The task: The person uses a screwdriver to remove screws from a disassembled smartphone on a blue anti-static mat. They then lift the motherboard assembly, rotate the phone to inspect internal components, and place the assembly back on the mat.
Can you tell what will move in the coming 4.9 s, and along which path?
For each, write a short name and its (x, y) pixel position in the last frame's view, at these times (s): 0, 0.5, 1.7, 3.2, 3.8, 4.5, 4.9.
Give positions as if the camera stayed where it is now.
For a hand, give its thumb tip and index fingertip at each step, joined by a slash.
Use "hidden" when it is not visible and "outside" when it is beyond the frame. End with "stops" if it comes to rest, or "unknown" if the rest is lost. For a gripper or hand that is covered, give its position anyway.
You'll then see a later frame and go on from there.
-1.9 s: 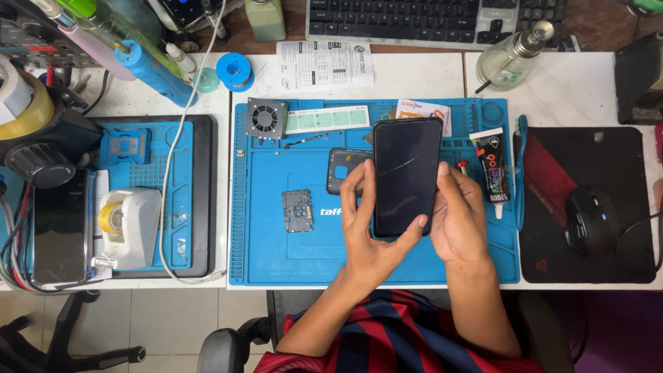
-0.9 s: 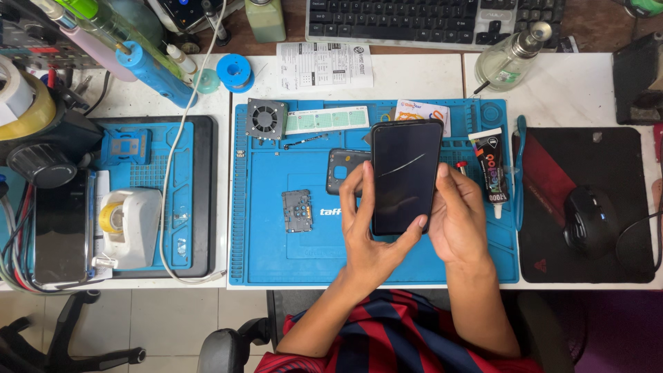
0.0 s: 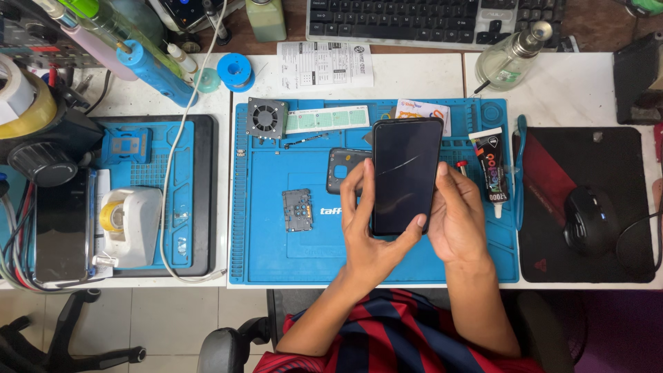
opened black smartphone: (405, 177) (405, 177) (391, 179) (392, 177) (390, 191) (380, 191) (380, 192)
left hand: (422, 217)/(368, 159) (422, 218)/(371, 160) (421, 215)/(363, 152) (415, 214)/(360, 157) (393, 217)/(388, 162) (353, 202)/(394, 163) (353, 201)/(391, 161)
right hand: (445, 166)/(418, 162) (444, 164)/(420, 162) (421, 192)/(414, 173) (419, 189)/(408, 168) (481, 185)/(492, 168) (575, 232)/(593, 211) (565, 230)/(578, 212)

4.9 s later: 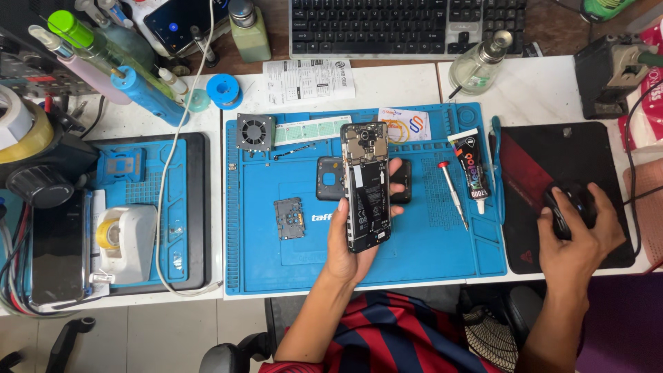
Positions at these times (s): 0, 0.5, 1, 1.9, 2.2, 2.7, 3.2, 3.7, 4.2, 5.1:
opened black smartphone: (367, 186) (365, 186) (366, 185) (365, 187) (364, 187) (365, 187) (363, 186) (366, 186) (374, 189) (380, 198)
black computer mouse: (571, 210) (582, 215) (584, 214) (566, 211) (570, 212) (578, 200) (572, 198) (566, 199) stops
left hand: (341, 196)/(375, 158) (341, 195)/(373, 157) (342, 194)/(376, 158) (340, 195)/(376, 160) (338, 195)/(373, 159) (339, 196)/(376, 161) (334, 195)/(381, 164) (334, 195)/(382, 159) (342, 203)/(388, 182) (356, 227)/(388, 191)
right hand: (548, 217)/(557, 199) (559, 220)/(574, 199) (562, 226)/(577, 205) (543, 218)/(559, 198) (546, 216)/(566, 197) (555, 203)/(578, 185) (553, 203)/(575, 180) (545, 190)/(575, 171) (404, 198)/(412, 179) (381, 197)/(388, 185)

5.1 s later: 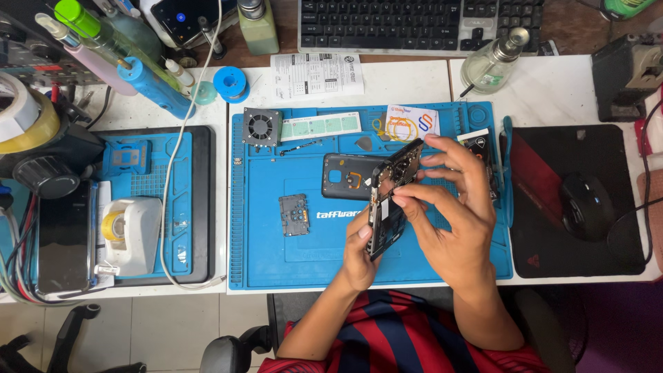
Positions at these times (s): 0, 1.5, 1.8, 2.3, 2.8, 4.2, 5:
left hand: (365, 226)/(398, 191) (369, 225)/(407, 203) (364, 222)/(400, 201) (368, 225)/(399, 194) (373, 223)/(408, 202) (375, 222)/(407, 197) (375, 220)/(408, 202)

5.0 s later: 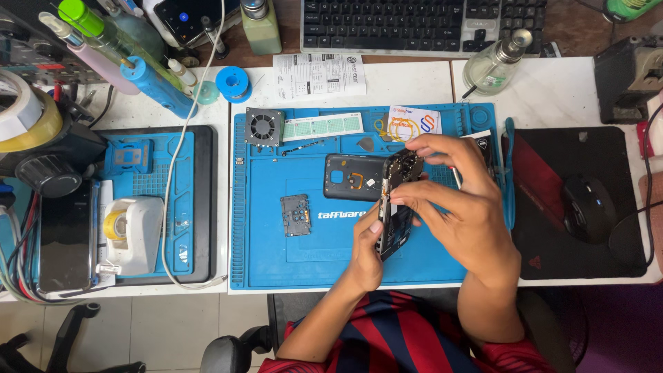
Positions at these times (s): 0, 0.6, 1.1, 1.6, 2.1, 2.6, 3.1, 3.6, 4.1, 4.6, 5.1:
left hand: (376, 221)/(409, 202) (375, 221)/(411, 204) (376, 221)/(411, 204) (375, 221)/(411, 199) (375, 223)/(411, 207) (376, 223)/(411, 201) (365, 214)/(409, 202) (362, 218)/(410, 203) (366, 220)/(411, 201) (369, 220)/(411, 197) (371, 221)/(413, 199)
right hand: (399, 200)/(396, 189) (400, 199)/(395, 190) (398, 198)/(401, 191) (396, 198)/(400, 193) (398, 202)/(396, 191) (400, 198)/(400, 192) (402, 195)/(411, 184) (410, 189)/(414, 174) (411, 188)/(414, 172) (415, 185)/(417, 168) (415, 184)/(421, 172)

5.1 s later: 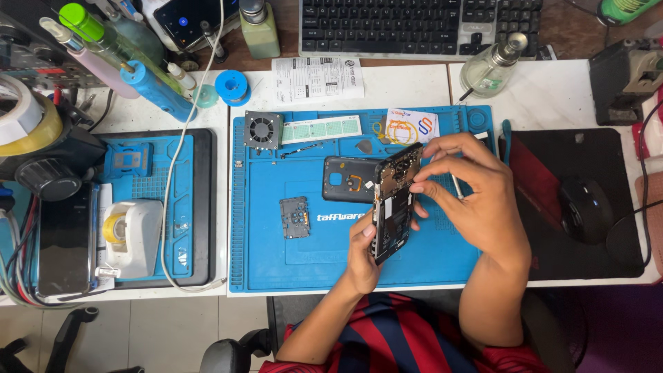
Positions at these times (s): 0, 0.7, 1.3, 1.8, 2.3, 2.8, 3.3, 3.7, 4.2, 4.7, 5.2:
opened black smartphone: (395, 203) (392, 204) (387, 204) (379, 199) (379, 196) (379, 195) (376, 193) stops
left hand: (371, 222)/(413, 201) (359, 218)/(417, 201) (352, 214)/(394, 199) (355, 220)/(384, 188) (351, 215)/(383, 190) (347, 210)/(386, 190) (348, 216)/(380, 185) (355, 222)/(381, 181) (357, 228)/(382, 167) (354, 223)/(384, 178) (349, 220)/(378, 188)
right hand: (414, 186)/(420, 173) (423, 199)/(430, 182) (403, 209)/(409, 170) (382, 223)/(392, 175) (375, 236)/(392, 186) (384, 228)/(395, 186) (379, 222)/(399, 187) (392, 217)/(399, 200) (386, 223)/(401, 196) (383, 226)/(418, 187) (379, 229)/(384, 208)

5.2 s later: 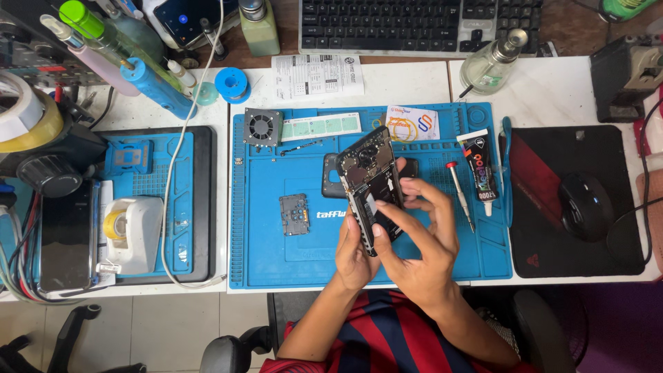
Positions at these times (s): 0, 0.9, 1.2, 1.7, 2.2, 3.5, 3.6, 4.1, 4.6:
opened black smartphone: (371, 191) (389, 200) (394, 201) (356, 183) (363, 201) (377, 231) stops
left hand: (347, 216)/(376, 185) (354, 215)/(385, 193) (358, 214)/(390, 196) (335, 206)/(347, 151) (320, 214)/(327, 186) (347, 259)/(346, 207) (348, 258)/(346, 208) (348, 258)/(344, 206) (350, 255)/(350, 216)
right hand: (377, 225)/(381, 203) (389, 187)/(415, 125) (384, 189)/(397, 131) (398, 211)/(406, 168) (404, 217)/(395, 183) (408, 258)/(403, 205) (408, 257)/(402, 203) (410, 255)/(407, 204) (373, 224)/(365, 213)

